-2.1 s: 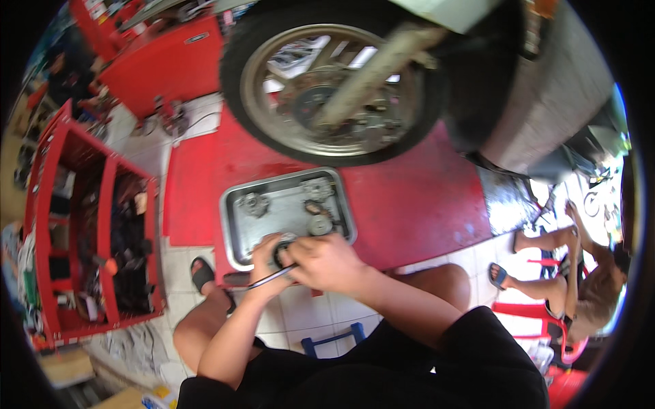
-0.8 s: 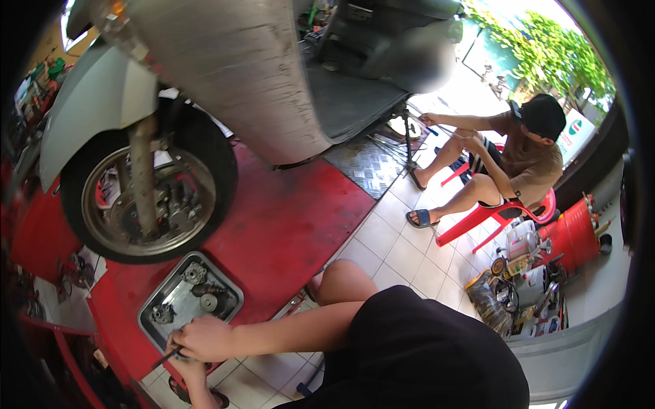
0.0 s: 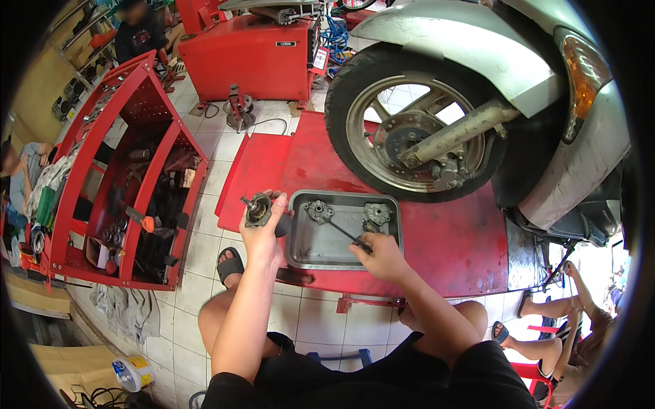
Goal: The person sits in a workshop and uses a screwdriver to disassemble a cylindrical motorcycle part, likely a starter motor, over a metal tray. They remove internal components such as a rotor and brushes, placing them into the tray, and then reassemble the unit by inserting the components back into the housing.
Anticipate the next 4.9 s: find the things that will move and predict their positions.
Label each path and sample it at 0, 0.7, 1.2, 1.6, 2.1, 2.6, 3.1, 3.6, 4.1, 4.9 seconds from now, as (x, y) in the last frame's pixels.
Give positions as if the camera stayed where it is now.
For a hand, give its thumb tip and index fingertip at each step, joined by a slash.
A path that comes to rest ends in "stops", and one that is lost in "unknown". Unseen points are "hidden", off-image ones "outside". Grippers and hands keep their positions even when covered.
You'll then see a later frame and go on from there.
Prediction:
cylindrical starter motor housing: (257, 211) (283, 212) (299, 217) (311, 225) (337, 247) (336, 251) (333, 251) (332, 256) (330, 258) (328, 265)
gray metal motor end cap: (319, 212) (320, 206) (336, 208) (355, 211) (382, 237) (373, 246) (367, 243) (361, 255) (359, 261) (358, 263)
long black screwdriver shaft: (348, 235) (314, 191) (317, 190) (359, 185) (392, 204) (378, 226) (374, 224) (360, 235) (354, 245) (371, 233)
left hand: (285, 199)/(273, 192) (307, 216)/(294, 191) (314, 228)/(298, 201) (327, 238)/(312, 215) (343, 254)/(343, 232) (350, 261)/(350, 244) (349, 259)/(346, 242) (349, 267)/(348, 248) (345, 268)/(347, 253) (347, 284)/(340, 251)
right hand: (353, 248)/(359, 244) (315, 219)/(332, 205) (316, 221)/(337, 208) (352, 223)/(350, 211) (395, 243)/(385, 237) (375, 267)/(374, 233) (369, 266)/(373, 239) (362, 278)/(367, 252) (359, 281)/(364, 255) (358, 280)/(359, 257)

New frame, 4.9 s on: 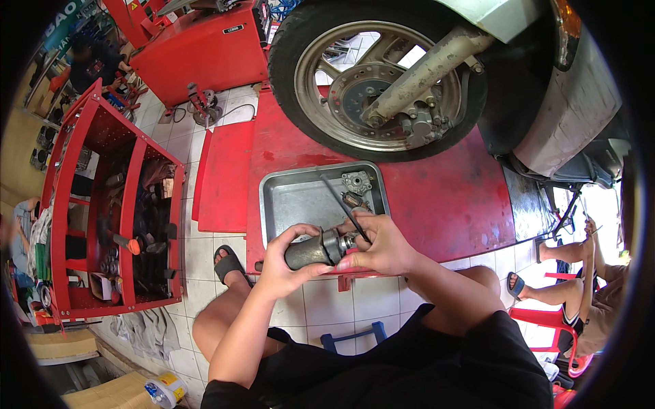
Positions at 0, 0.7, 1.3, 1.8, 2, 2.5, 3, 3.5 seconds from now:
cylindrical starter motor housing: (306, 253) (314, 256) (308, 253) (297, 258) (296, 274) (302, 259) stops
gray metal motor end cap: (337, 245) (345, 252) (340, 248) (393, 197) (382, 214) (352, 247) (344, 249) (337, 253)
long black screwdriver shaft: (345, 209) (325, 241) (334, 222) (418, 153) (396, 166) (363, 214) (348, 216) (342, 234)
left hand: (330, 269)/(316, 234) (322, 252)/(329, 240) (316, 261)/(326, 236) (269, 264)/(310, 242) (263, 280)/(311, 255) (300, 275)/(317, 243) (319, 273)/(315, 238) (325, 274)/(319, 238)
right hand: (339, 264)/(338, 237) (354, 271)/(345, 231) (349, 274)/(347, 232) (396, 221)/(393, 176) (383, 238)/(379, 196) (357, 275)/(353, 223) (347, 275)/(348, 230) (343, 280)/(339, 230)

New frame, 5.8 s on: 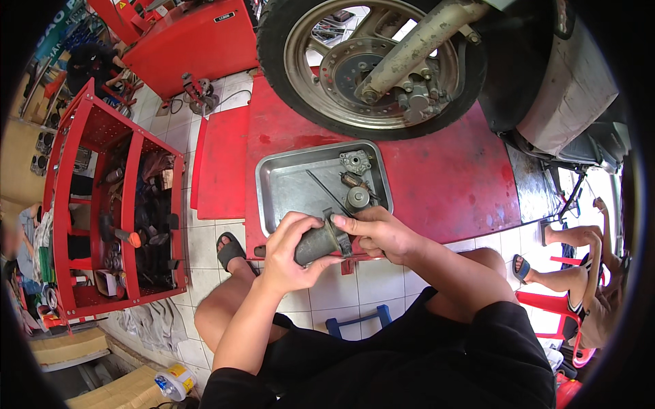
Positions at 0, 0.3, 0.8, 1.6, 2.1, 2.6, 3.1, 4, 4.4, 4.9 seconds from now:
cylindrical starter motor housing: (316, 243) (301, 232) (322, 242) (317, 243) (318, 243) (321, 242) (316, 238) (310, 218) (290, 223) (223, 209)
gray metal motor end cap: (340, 231) (322, 214) (347, 226) (347, 227) (348, 226) (335, 220) (319, 214) (333, 222) (313, 231) (250, 212)
long black screwdriver shaft: (330, 194) (335, 191) (329, 207) (332, 200) (333, 199) (337, 181) (320, 256) (363, 187) (338, 196) (313, 196)
left hand: (339, 258)/(319, 223) (304, 228)/(315, 209) (326, 238)/(334, 221) (341, 258)/(326, 226) (337, 256)/(327, 228) (310, 232)/(329, 219) (286, 221)/(322, 216) (280, 206)/(335, 195) (262, 211)/(308, 209) (213, 203)/(231, 193)
right hand: (338, 216)/(353, 240) (340, 236)/(351, 209) (350, 257)/(339, 208) (345, 259)/(340, 208) (346, 260)/(342, 209) (341, 248)/(346, 180) (343, 246)/(351, 222) (341, 207)/(340, 222) (323, 226)/(333, 241) (329, 215)/(341, 210)

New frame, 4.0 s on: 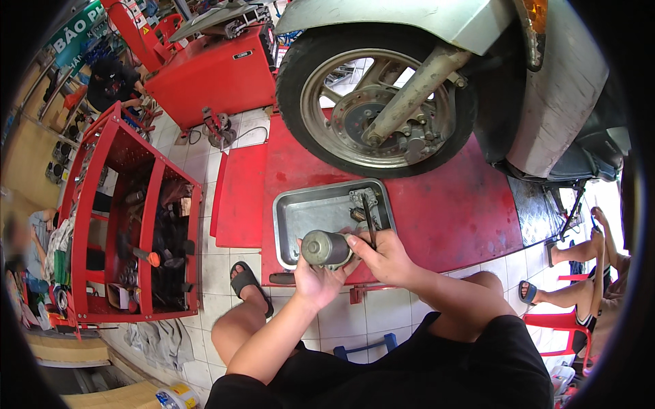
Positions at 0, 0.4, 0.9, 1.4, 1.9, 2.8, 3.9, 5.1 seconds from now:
cylindrical starter motor housing: (322, 248) (305, 253) (244, 238) (233, 234) (243, 232) (252, 234) (268, 239) (313, 248)
gray metal motor end cap: (343, 253) (325, 261) (268, 242) (257, 237) (267, 234) (275, 238) hidden hidden
long black screwdriver shaft: (369, 221) (348, 229) (326, 229) (309, 239) (313, 238) (312, 237) hidden (332, 229)
left hand: (296, 237)/(346, 229) (279, 241)/(321, 241) (235, 232)/(252, 224) (221, 228)/(239, 220) (223, 227)/(250, 219) (242, 225)/(263, 220) (243, 223)/(280, 226) (267, 227)/(310, 226)
right hand: (350, 239)/(350, 253) (334, 255)/(343, 270) (340, 247)/(351, 242) (324, 252)/(325, 245) (325, 250)/(326, 245) (321, 253)/(321, 245) (311, 248)/(309, 236) (339, 256)/(335, 250)

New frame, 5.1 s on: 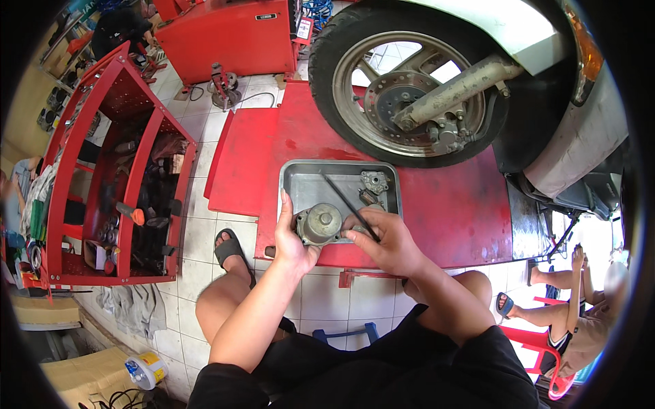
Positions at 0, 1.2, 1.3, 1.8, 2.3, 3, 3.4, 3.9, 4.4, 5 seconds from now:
cylindrical starter motor housing: (322, 223) (329, 237) (330, 238) (329, 238) (333, 238) (300, 233) (299, 229) (305, 232) (300, 231) (324, 240)
long black screwdriver shaft: (349, 206) (345, 219) (346, 219) (346, 222) (346, 222) (323, 222) (323, 217) (324, 218) (322, 218) (338, 223)
left hand: (276, 193)/(321, 199) (291, 201)/(341, 215) (290, 201)/(341, 218) (290, 202)/(334, 210) (287, 202)/(332, 219) (280, 202)/(313, 204) (279, 199)/(311, 201) (284, 201)/(317, 209) (280, 201)/(311, 208) (285, 203)/(329, 217)
right hand: (352, 235)/(348, 229) (360, 240)/(365, 228) (362, 242)/(368, 227) (357, 249)/(367, 237) (357, 249)/(365, 236) (340, 251)/(342, 239) (338, 251)/(344, 235) (339, 252)/(347, 236) (338, 252)/(338, 234) (350, 252)/(352, 236)

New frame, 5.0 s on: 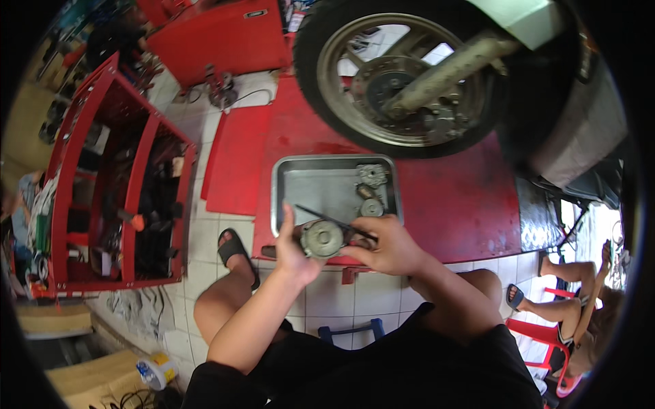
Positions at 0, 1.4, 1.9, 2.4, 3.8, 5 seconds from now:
cylindrical starter motor housing: (322, 239) (324, 238) (331, 239) (337, 242) (347, 240) (340, 240)
long black screwdriver shaft: (335, 222) (402, 195) (413, 205) (401, 217) (405, 221) (400, 212)
left hand: (279, 204)/(327, 216) (280, 207)/(336, 223) (286, 208)/(338, 223) (292, 209)/(341, 225) (318, 222)/(349, 224) (313, 221)/(345, 223)
right hand: (349, 251)/(350, 234) (400, 207)/(397, 202) (414, 205)/(407, 200) (383, 231)/(382, 221) (385, 238)/(388, 220) (384, 224)/(388, 211)

